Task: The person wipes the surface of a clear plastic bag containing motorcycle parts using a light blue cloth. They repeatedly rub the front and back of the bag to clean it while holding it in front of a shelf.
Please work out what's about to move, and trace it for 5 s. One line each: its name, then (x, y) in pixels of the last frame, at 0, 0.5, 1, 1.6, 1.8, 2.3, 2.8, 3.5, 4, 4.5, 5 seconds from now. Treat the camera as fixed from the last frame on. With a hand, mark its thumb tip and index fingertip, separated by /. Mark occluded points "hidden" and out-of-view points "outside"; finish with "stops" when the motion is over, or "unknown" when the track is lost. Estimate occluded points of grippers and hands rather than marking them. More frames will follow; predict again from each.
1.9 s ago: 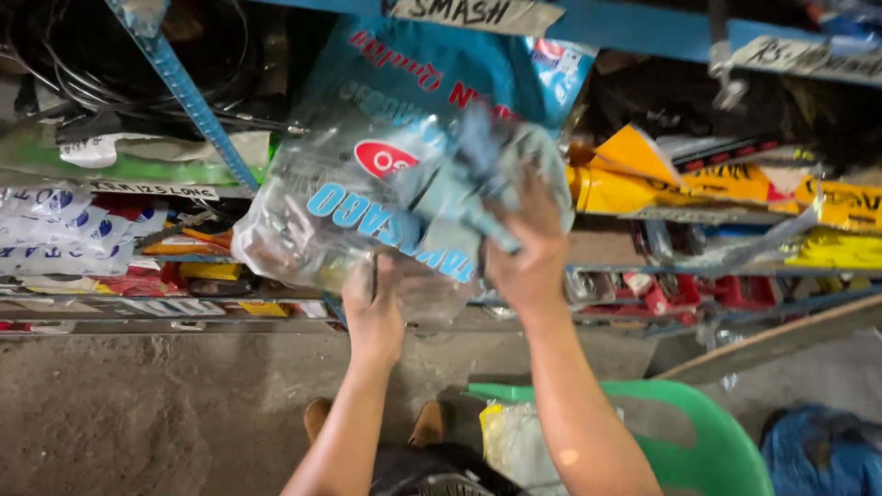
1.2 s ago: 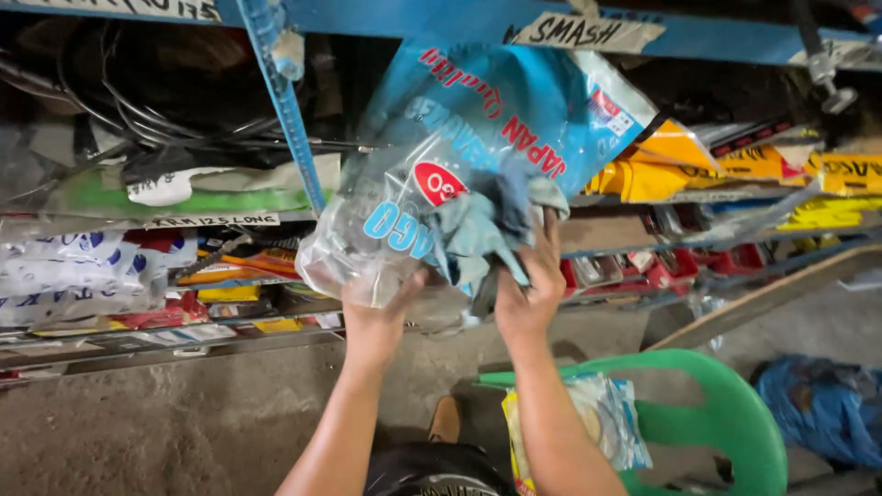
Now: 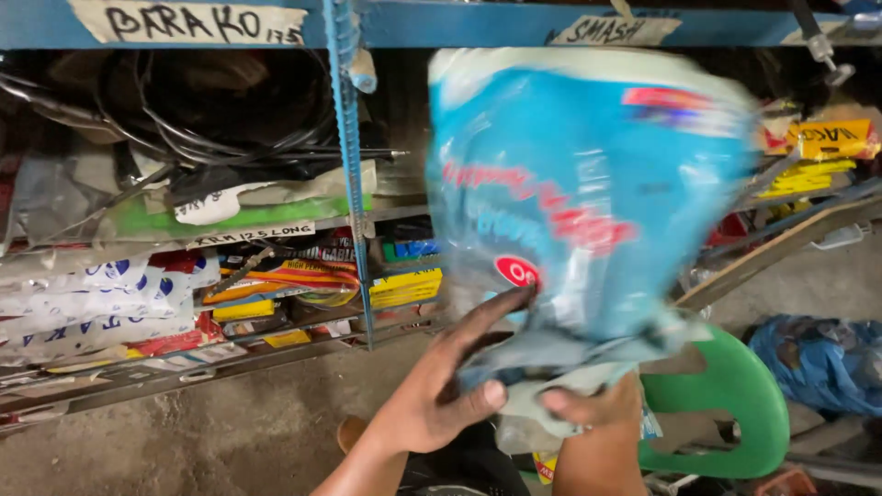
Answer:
blue and clear plastic parts bag: (572, 234) (569, 278) (551, 217) (541, 257) (505, 266) (567, 247) (553, 263) (579, 283) (543, 263) (613, 258) (567, 261)
light blue cloth: (565, 375) (541, 395) (548, 313) (621, 216) (534, 208) (475, 241) (462, 231) (504, 216) (593, 193) (533, 209) (474, 249)
left hand: (508, 391)/(526, 303) (538, 414)/(531, 314) (498, 285)/(495, 269) (494, 259)/(499, 263) (451, 288)/(442, 267) (446, 264)/(454, 249) (444, 261)/(456, 255) (467, 272)/(475, 246) (521, 249)/(515, 271) (521, 271)/(526, 264) (476, 261)/(496, 254)
right hand: (579, 308)/(570, 296) (526, 330)/(525, 300) (523, 343)/(519, 298) (593, 225)/(597, 216) (526, 252)/(553, 163) (499, 238)/(478, 231) (465, 262)/(455, 226) (518, 257)/(516, 206) (600, 242)/(613, 182) (551, 245)/(557, 199) (525, 229)/(502, 219)

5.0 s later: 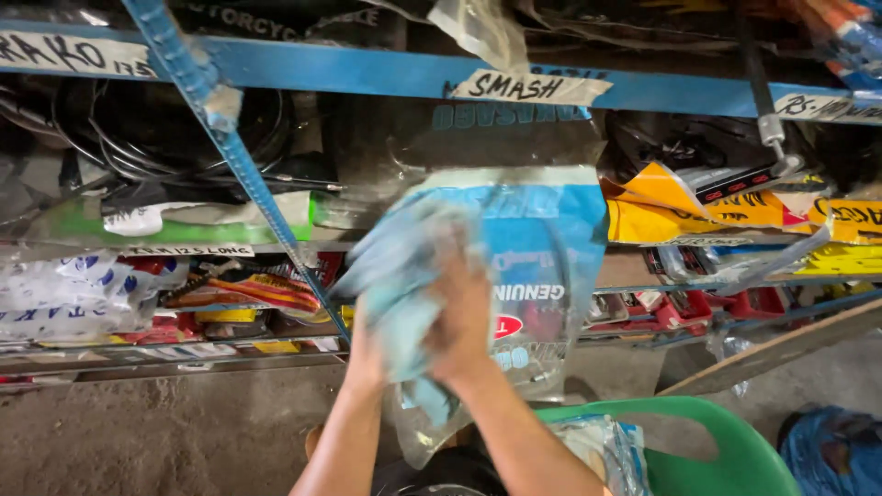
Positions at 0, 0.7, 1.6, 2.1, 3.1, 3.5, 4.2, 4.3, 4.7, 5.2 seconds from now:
blue and clear plastic parts bag: (507, 296) (420, 307) (496, 310) (498, 279) (429, 246) (434, 246) (432, 218) (446, 221) (476, 220) (459, 230)
light blue cloth: (407, 276) (438, 239) (444, 234) (421, 258) (513, 212) (516, 208) (440, 254) (490, 252) (371, 270) (451, 193)
left hand: (412, 288)/(434, 283) (355, 257)/(385, 257) (370, 256)/(384, 237) (369, 244)/(376, 221) (416, 294)/(415, 266) (390, 284)/(388, 270) (378, 266)/(375, 244) (383, 264)/(378, 236) (381, 258)/(388, 246) (396, 281)/(404, 258)
right hand: (463, 259)/(439, 247) (417, 285)/(444, 242) (439, 261)/(452, 242) (434, 275)/(438, 239) (507, 243)/(521, 204) (518, 226)/(533, 193) (474, 281)/(468, 248) (513, 260)/(510, 239) (435, 289)/(418, 269) (483, 218)/(491, 173)

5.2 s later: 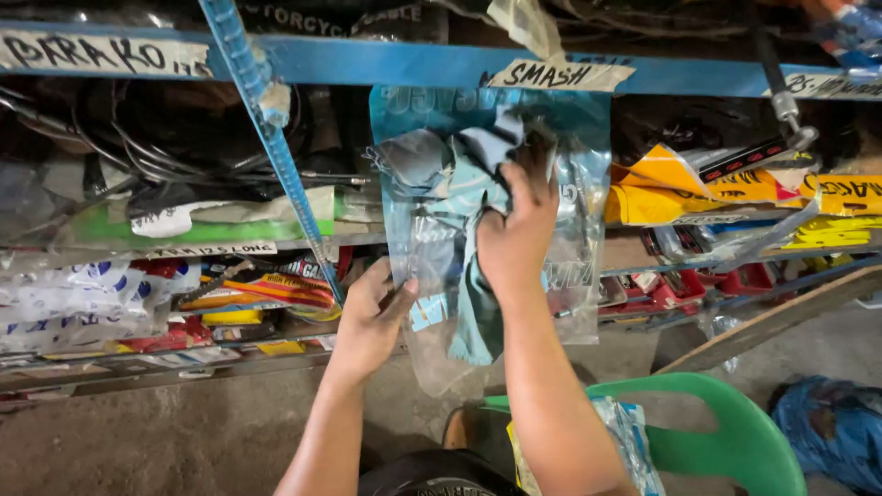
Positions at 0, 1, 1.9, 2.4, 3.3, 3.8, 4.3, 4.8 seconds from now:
blue and clear plastic parts bag: (475, 227) (445, 212) (455, 189) (462, 177) (463, 163) (455, 171) (388, 170) (407, 173)
light blue cloth: (462, 193) (503, 205) (446, 230) (373, 241) (395, 233) (527, 225) (472, 225) (508, 213)
left hand: (417, 279)/(423, 257) (381, 255)/(393, 240) (363, 245)/(357, 225) (410, 290)/(397, 259) (363, 272)/(375, 253) (334, 245)/(365, 194) (443, 286)/(456, 283) (453, 282)/(460, 269)
right hand: (493, 216)/(501, 172) (498, 242)/(502, 207) (477, 249)/(478, 208) (416, 287)/(402, 250) (423, 283)/(412, 260) (538, 251)/(560, 221) (496, 267)/(503, 240) (517, 258)/(505, 241)

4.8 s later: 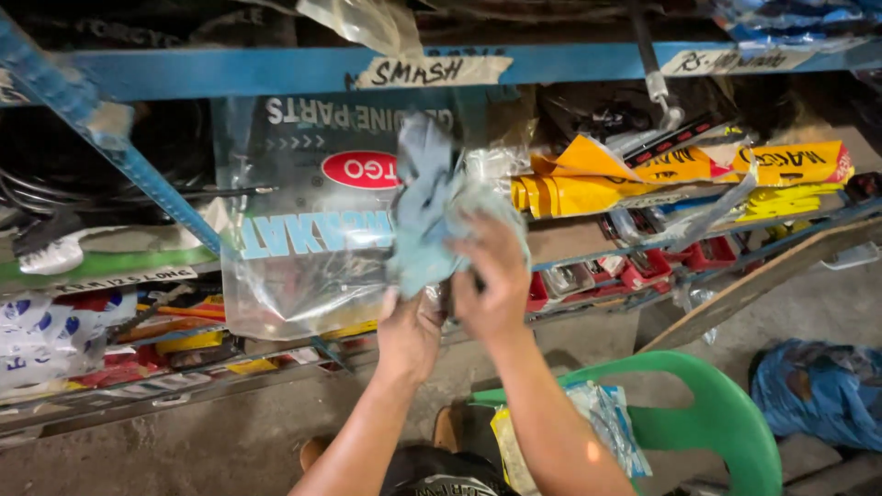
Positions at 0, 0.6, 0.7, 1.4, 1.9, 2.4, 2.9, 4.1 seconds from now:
blue and clear plastic parts bag: (351, 179) (347, 173) (360, 179) (361, 181) (401, 185) (402, 182) (422, 169) (391, 202)
light blue cloth: (444, 214) (450, 197) (494, 194) (433, 184) (463, 317) (464, 390) (485, 356) (442, 315)
left hand: (409, 286)/(418, 272) (416, 268)/(418, 243) (419, 267)/(424, 241) (416, 289)/(422, 277) (315, 263)/(328, 254) (335, 266)/(354, 264) (328, 315)/(350, 326) (337, 241)/(359, 270)
right hand: (455, 260)/(445, 243) (491, 241)/(470, 214) (523, 224)/(526, 193) (446, 215)/(434, 179) (504, 291)/(496, 304) (483, 312)/(479, 326) (506, 280)/(503, 282) (500, 228)/(478, 209)

